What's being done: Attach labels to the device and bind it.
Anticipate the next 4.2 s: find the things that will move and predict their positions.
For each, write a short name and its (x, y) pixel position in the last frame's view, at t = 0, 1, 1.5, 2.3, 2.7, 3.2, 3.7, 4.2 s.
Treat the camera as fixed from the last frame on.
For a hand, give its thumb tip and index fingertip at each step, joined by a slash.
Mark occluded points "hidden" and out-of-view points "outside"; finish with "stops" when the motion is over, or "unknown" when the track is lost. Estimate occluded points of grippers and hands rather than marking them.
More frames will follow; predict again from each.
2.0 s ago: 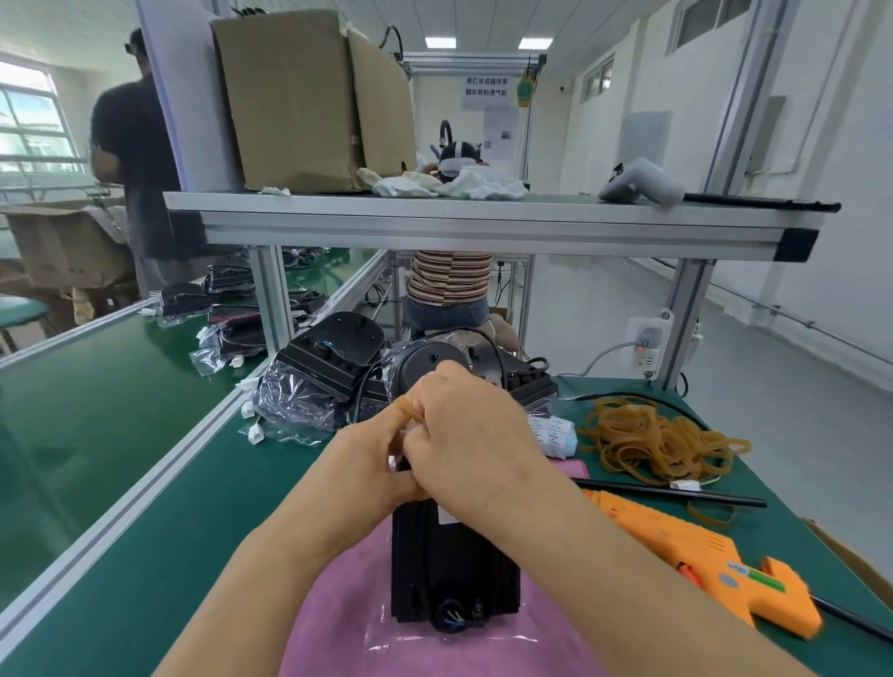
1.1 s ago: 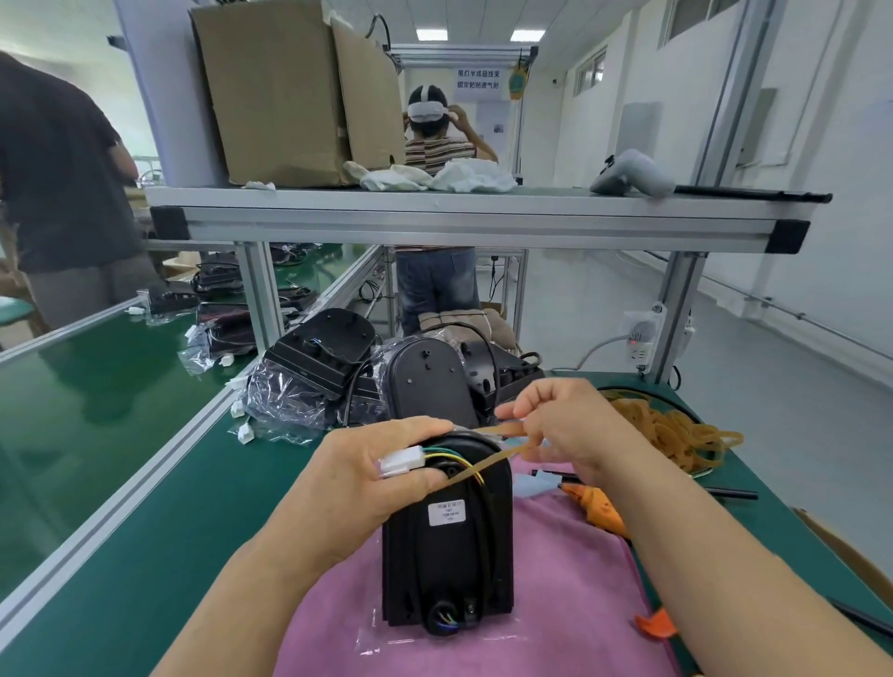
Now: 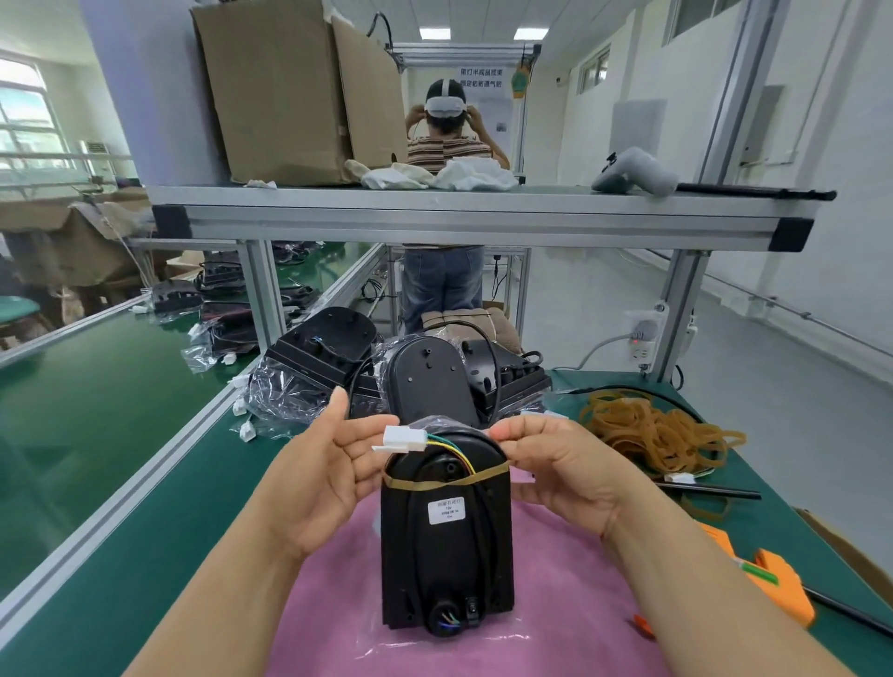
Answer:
black and red tail light in plastic bag: (446, 528) (465, 504) (433, 494) (434, 568) (440, 569) (440, 569) (441, 571) (428, 575)
tan rubber band: (446, 483) (469, 435) (449, 601) (437, 640) (442, 640) (442, 640) (445, 641) hidden
tan rubber band: hidden hidden hidden hidden (617, 414) (454, 479) (344, 441) (329, 450)
left hand: (346, 394)/(403, 428) (461, 507)/(448, 416) (428, 438)/(410, 459) (418, 494)/(367, 544) (385, 451)/(338, 504) (453, 409)/(469, 449) (329, 421)/(368, 415) (344, 437)/(358, 433)
right hand: (489, 461)/(478, 442) (483, 434)/(460, 454) (537, 445)/(537, 463) (596, 459)/(591, 467) (614, 399)/(625, 394) (467, 447)/(451, 438) (437, 477)/(466, 491) (453, 514)/(452, 493)

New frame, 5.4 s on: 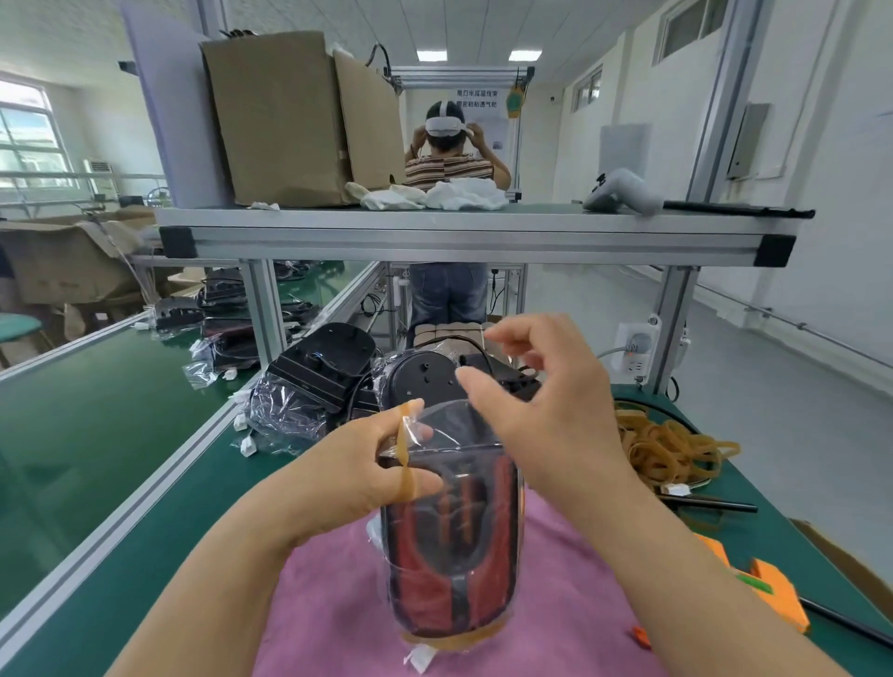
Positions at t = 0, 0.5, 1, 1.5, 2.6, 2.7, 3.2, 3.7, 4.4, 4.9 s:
black and red tail light in plastic bag: (452, 530) (472, 553) (448, 529) (445, 533) (433, 535) (427, 534) (424, 533) (464, 489) (452, 522) (445, 551)
tan rubber band: (453, 641) (485, 651) (426, 628) (426, 627) (426, 634) (423, 632) (423, 635) (432, 534) (441, 443) (444, 468)
tan rubber band: (405, 458) (427, 455) (479, 455) (490, 496) (456, 495) (451, 490) (448, 496) (446, 506) (444, 518) (447, 556)
left hand: (444, 490)/(443, 404) (464, 505)/(471, 456) (448, 491)/(482, 415) (450, 487)/(462, 413) (418, 486)/(421, 443) (410, 483)/(414, 441) (405, 485)/(412, 442) (444, 525)/(439, 504) (381, 461)/(398, 467) (425, 493)/(434, 480)
right hand: (460, 367)/(481, 348) (421, 475)/(446, 471) (516, 413)/(497, 400) (546, 477)/(519, 476) (492, 461)/(471, 457) (505, 418)/(484, 467) (499, 397)/(486, 400) (471, 468)/(465, 495) (466, 481)/(464, 450) (464, 509)/(471, 474)

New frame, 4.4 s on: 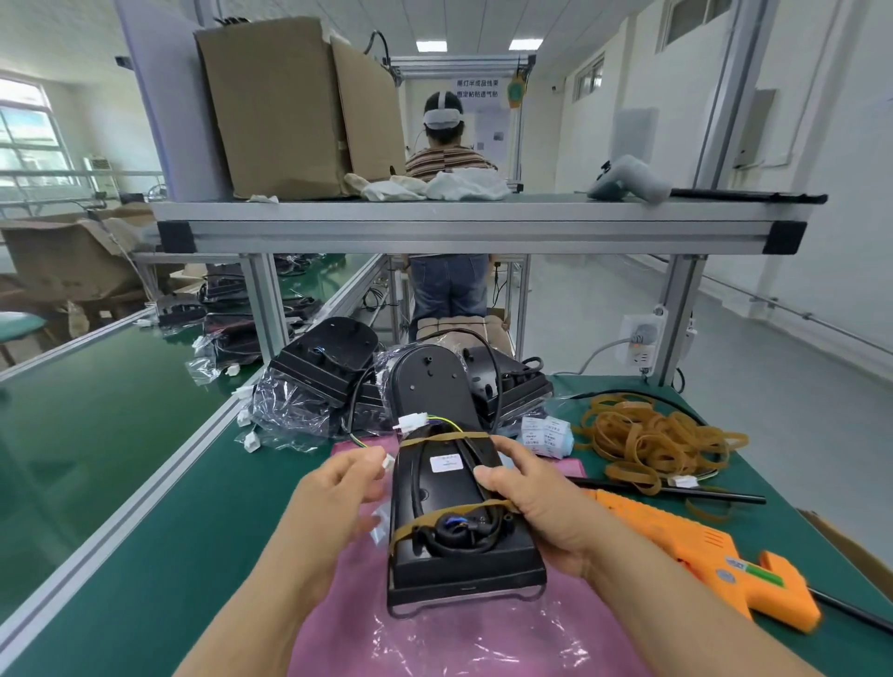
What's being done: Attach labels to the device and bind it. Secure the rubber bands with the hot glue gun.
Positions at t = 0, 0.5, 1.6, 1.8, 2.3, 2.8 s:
black and red tail light in plastic bag: (458, 516) (451, 545) (452, 566) stops
tan rubber band: (445, 437) (448, 462) (455, 491) stops
tan rubber band: (449, 512) (452, 551) (461, 567) stops
orange hot glue gun: (705, 556) (705, 556) (714, 571) (712, 570) (715, 573) (726, 513)
left hand: (384, 456)/(402, 461) (430, 488)/(439, 474) (429, 512)/(428, 488) (428, 512)/(430, 489) (431, 508)/(428, 486) (425, 512)/(429, 489)
right hand: (471, 475)/(468, 444) (469, 503)/(476, 468) (621, 542)/(657, 545) (673, 560)/(721, 581) (681, 597)/(751, 610) (684, 551)/(671, 540)

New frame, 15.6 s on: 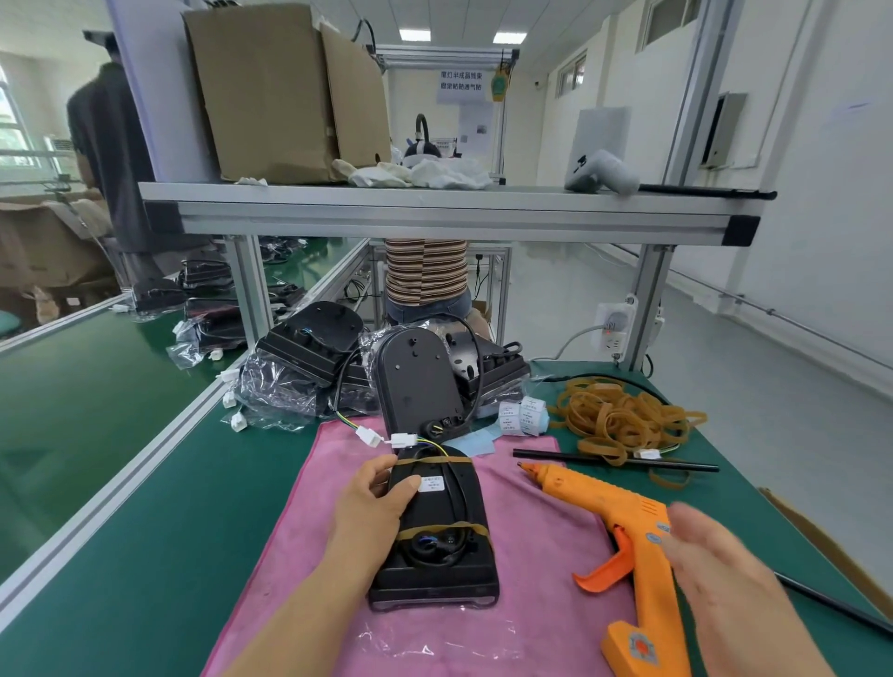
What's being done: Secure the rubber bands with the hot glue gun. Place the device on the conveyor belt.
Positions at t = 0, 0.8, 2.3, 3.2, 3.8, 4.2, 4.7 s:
black and red tail light in plastic bag: (435, 528) (432, 522) outside outside hidden hidden hidden
tan rubber band: (433, 459) (429, 448) outside hidden hidden hidden hidden
tan rubber band: (441, 528) (430, 530) outside hidden hidden hidden hidden
left hand: (415, 481)/(404, 462) (401, 473)/(423, 456) outside outside (356, 333)/(329, 306) (410, 356)/(358, 336) (413, 375)/(388, 364)
right hand: (648, 532)/(642, 497) (455, 456)/(444, 449) outside outside (416, 312)/(426, 295) (450, 362)/(459, 340) (442, 394)/(451, 357)

